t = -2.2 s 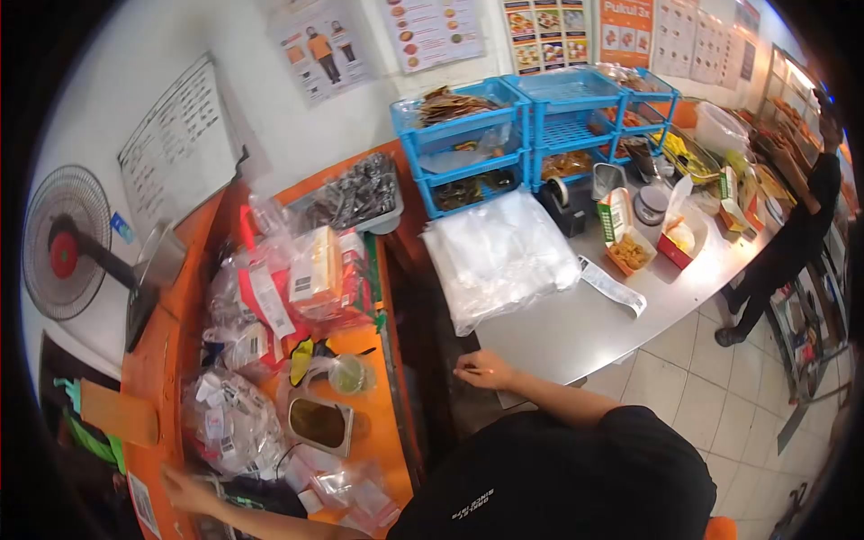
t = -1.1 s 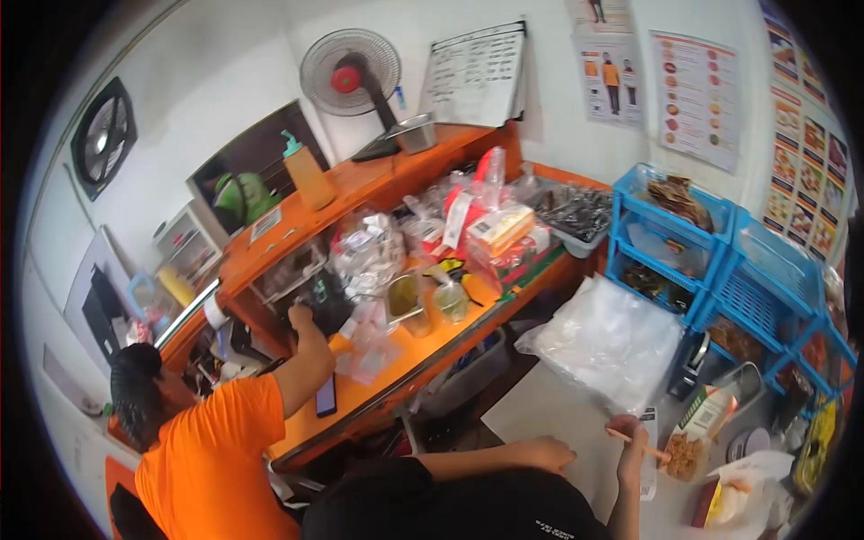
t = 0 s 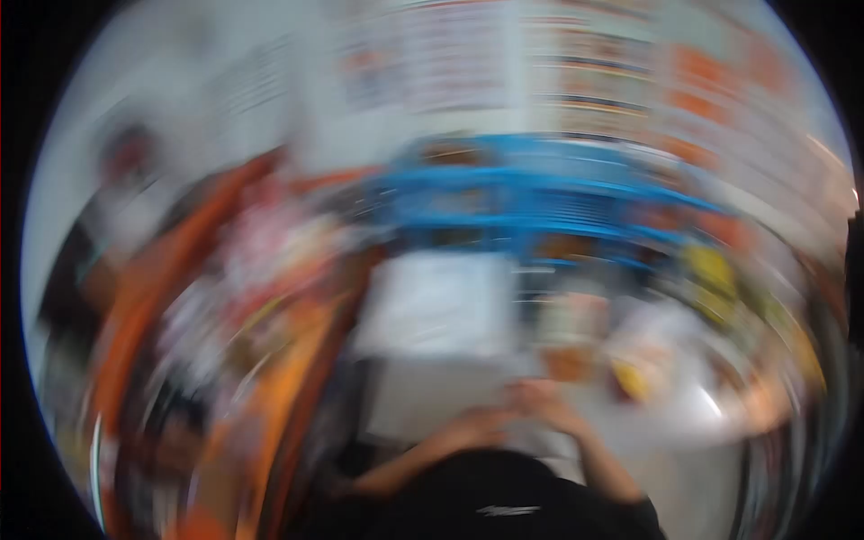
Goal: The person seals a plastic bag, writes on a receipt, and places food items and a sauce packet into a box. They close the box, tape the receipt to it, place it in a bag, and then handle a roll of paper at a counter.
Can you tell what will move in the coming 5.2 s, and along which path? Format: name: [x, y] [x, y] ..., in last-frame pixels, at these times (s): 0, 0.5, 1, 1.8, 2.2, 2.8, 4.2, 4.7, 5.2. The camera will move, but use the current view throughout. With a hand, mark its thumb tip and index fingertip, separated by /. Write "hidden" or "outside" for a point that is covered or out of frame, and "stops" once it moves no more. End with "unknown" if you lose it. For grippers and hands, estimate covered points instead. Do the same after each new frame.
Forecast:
orange pen: hidden [465, 397] [518, 373] [452, 381] [338, 421] [242, 445] [242, 431] [190, 424] hidden
white receipt paper roll: hidden hidden [176, 445] [176, 445] [176, 445] hidden hidden [141, 427] [155, 417]
left hand: [506, 433]/[511, 420] [455, 447]/[449, 431] [449, 416]/[439, 400] [398, 432]/[388, 425] [220, 427]/[218, 432] [174, 441]/[172, 447] [179, 443]/[180, 441] [153, 434]/[146, 429] [169, 422]/[163, 418]
right hand: [507, 390]/[497, 389] [436, 397]/[432, 408] [483, 360]/[474, 363] [425, 372]/[422, 386] [342, 421]/[340, 412] [250, 447]/[249, 441] [240, 434]/[237, 430] [198, 440]/[191, 430] [173, 426]/[158, 406]

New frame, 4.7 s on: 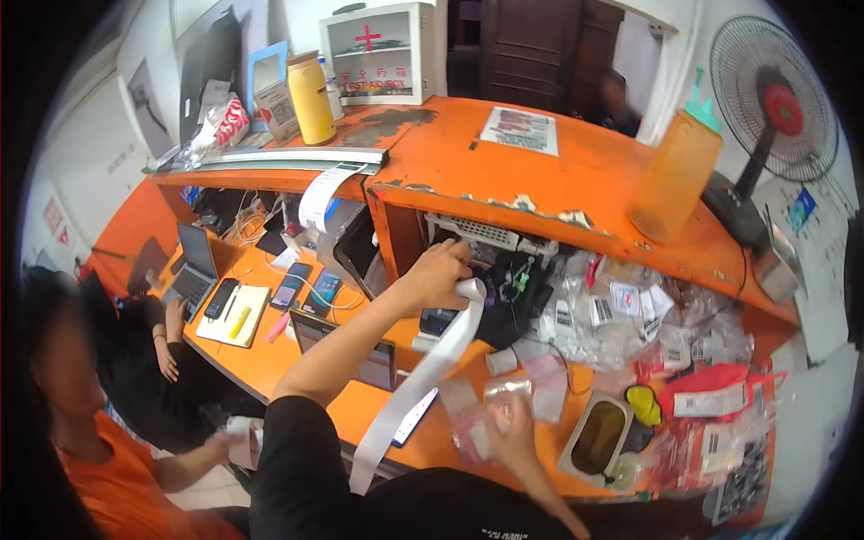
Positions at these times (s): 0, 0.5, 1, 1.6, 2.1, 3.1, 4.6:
white receipt paper roll: [470, 289] [516, 375] [515, 397] [484, 408] [501, 412] [513, 399] [526, 392]
left hand: [463, 294]/[465, 275] [507, 374]/[506, 344] [516, 409]/[512, 386] [476, 424]/[503, 381] [488, 428]/[509, 358] [510, 404]/[515, 373] [525, 399]/[528, 381]
right hand: [488, 409]/[500, 393] [506, 394]/[534, 361] [507, 413]/[525, 386] [514, 416]/[514, 392] [553, 421]/[559, 375] [521, 401]/[532, 373] [532, 408]/[542, 391]

